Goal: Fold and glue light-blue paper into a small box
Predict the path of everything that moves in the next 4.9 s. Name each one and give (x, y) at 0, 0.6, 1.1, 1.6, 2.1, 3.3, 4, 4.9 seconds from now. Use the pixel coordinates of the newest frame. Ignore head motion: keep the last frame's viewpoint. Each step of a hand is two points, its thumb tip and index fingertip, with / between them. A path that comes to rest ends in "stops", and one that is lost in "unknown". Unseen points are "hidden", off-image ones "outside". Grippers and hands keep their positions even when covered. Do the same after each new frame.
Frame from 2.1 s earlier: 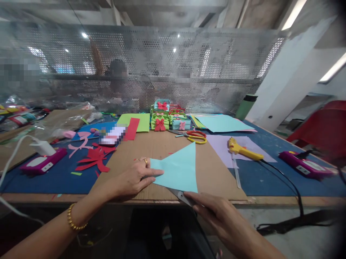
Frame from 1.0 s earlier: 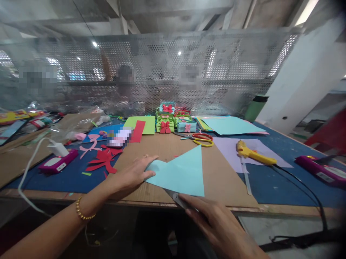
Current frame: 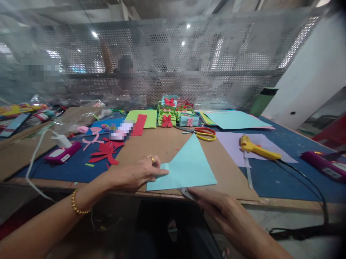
light-blue paper sheet: (188, 169) (188, 168) (188, 168) (189, 168) (189, 169) (190, 170) (184, 161) hidden
light-blue paper strip: hidden hidden hidden hidden hidden hidden (148, 163) (91, 139)
flat metal knife: (185, 192) (183, 194) (177, 194) (172, 194) (167, 194) (218, 149) (221, 152) (221, 152)
left hand: (155, 178)/(171, 176) (157, 187)/(173, 175) (157, 187)/(172, 176) (152, 179)/(170, 177) (154, 177)/(170, 178) (166, 194)/(172, 179) (157, 177)/(167, 172) (79, 157)/(86, 154)
right hand: (199, 201)/(185, 192) (196, 202)/(184, 192) (190, 201)/(178, 192) (186, 200)/(174, 192) (180, 201)/(169, 192) (230, 152)/(223, 151) (194, 136)/(187, 138) unknown

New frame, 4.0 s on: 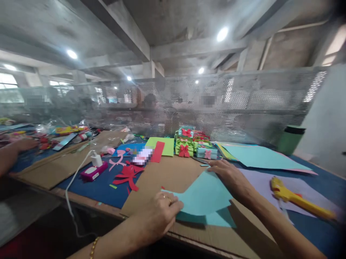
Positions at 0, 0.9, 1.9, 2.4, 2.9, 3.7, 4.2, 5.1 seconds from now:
light-blue paper sheet: (204, 199) hidden (203, 175) (202, 181) (192, 189) (202, 196) (202, 202) (202, 201)
light-blue paper strip: (172, 196) (119, 163) (109, 177) stops
flat metal knife: (205, 165) (205, 165) (205, 165) (205, 165) (205, 165) (239, 192) (235, 186) (227, 177)
left hand: (175, 214)/(186, 210) (106, 178)/(110, 175) (191, 172)/(190, 170) (188, 171)/(187, 168) (184, 182)/(184, 175) (182, 200)/(180, 210) (183, 202)/(182, 215) (179, 185)/(175, 192)

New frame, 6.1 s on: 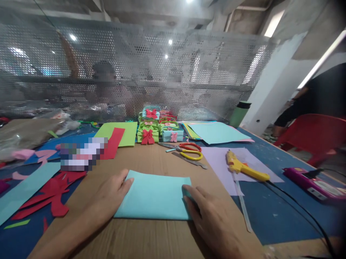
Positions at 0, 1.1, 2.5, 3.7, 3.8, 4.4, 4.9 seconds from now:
light-blue paper sheet: (156, 196) (160, 195) (161, 196) (159, 197) (160, 197) (163, 196) (165, 194)
left hand: (132, 177)/(126, 186) (128, 184)/(126, 178) (129, 181)/(132, 179) (135, 189)/(132, 184) (135, 189)/(132, 184) (145, 194)/(154, 187) (145, 203)/(166, 201)
right hand: (189, 197)/(183, 190) (190, 195)/(184, 187) (195, 199)/(184, 188) (196, 201)/(185, 191) (195, 202)/(185, 191) (195, 202)/(185, 191) (168, 255)/(165, 212)

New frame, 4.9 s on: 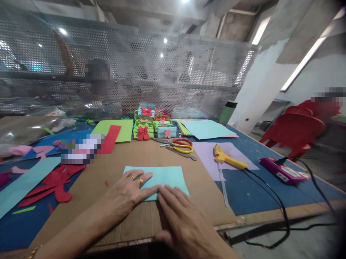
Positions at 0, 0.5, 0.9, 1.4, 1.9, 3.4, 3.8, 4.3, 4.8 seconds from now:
light-blue paper sheet: (159, 181) (161, 183) (157, 179) (152, 179) (152, 180) (153, 181) (155, 177) (156, 181) (154, 182)
left hand: (142, 189)/(160, 186) (141, 188)/(160, 187) (147, 190)/(160, 183) (156, 232)/(151, 197) (139, 221)/(129, 189) (156, 234)/(148, 198) (160, 193)/(151, 202) (149, 199)/(142, 199) (124, 199)/(116, 201)
right hand: (161, 225)/(159, 194) (187, 215)/(185, 199) (160, 232)/(158, 190) (159, 243)/(160, 190) (159, 239)/(159, 191) (167, 210)/(168, 206) (170, 209)/(169, 205) (170, 210)/(166, 201) (172, 210)/(166, 199)

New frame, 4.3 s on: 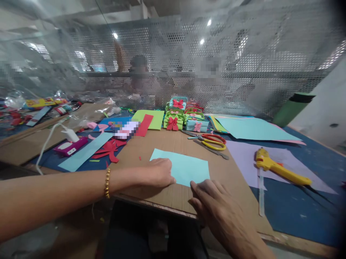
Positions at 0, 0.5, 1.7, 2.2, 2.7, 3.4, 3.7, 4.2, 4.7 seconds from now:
light-blue paper sheet: (181, 168) (179, 168) (178, 167) (176, 167) (174, 168) (175, 169) (173, 168) (173, 168) (176, 169)
left hand: (172, 181)/(167, 180) (152, 175)/(146, 175) (177, 219)/(173, 178) (180, 202)/(175, 181) (185, 224)/(176, 181) (184, 223)/(175, 181) stops
right hand: (192, 196)/(189, 188) (194, 197)/(189, 186) (180, 204)/(181, 192) (182, 196)/(186, 191) (200, 193)/(200, 187) (217, 182)/(217, 190) (187, 182)/(195, 192) (204, 183)/(208, 190) (211, 162)/(210, 165)

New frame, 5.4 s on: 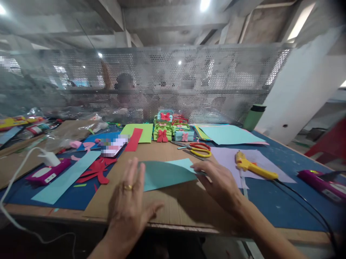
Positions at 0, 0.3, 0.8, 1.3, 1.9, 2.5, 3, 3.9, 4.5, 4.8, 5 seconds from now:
light-blue paper sheet: (167, 173) (177, 195) (176, 199) (174, 206) (173, 203) (171, 193) (170, 194) (172, 192) (172, 190) (172, 191) (168, 192)
left hand: (164, 200)/(145, 166) (140, 198)/(157, 193) (141, 220)/(152, 201) (139, 207)/(154, 200) (136, 221)/(150, 203) (143, 207)/(141, 211) (142, 203)/(139, 208) (139, 200)/(137, 205) (138, 196)/(139, 203) (138, 197)/(139, 202) (141, 198)/(141, 189)
right hand: (196, 173)/(193, 174) (212, 221)/(199, 217) (215, 235)/(202, 216) (210, 214)/(193, 204) (212, 232)/(199, 215) (208, 212)/(208, 219) (201, 200)/(207, 206) (201, 201)/(205, 202) unknown

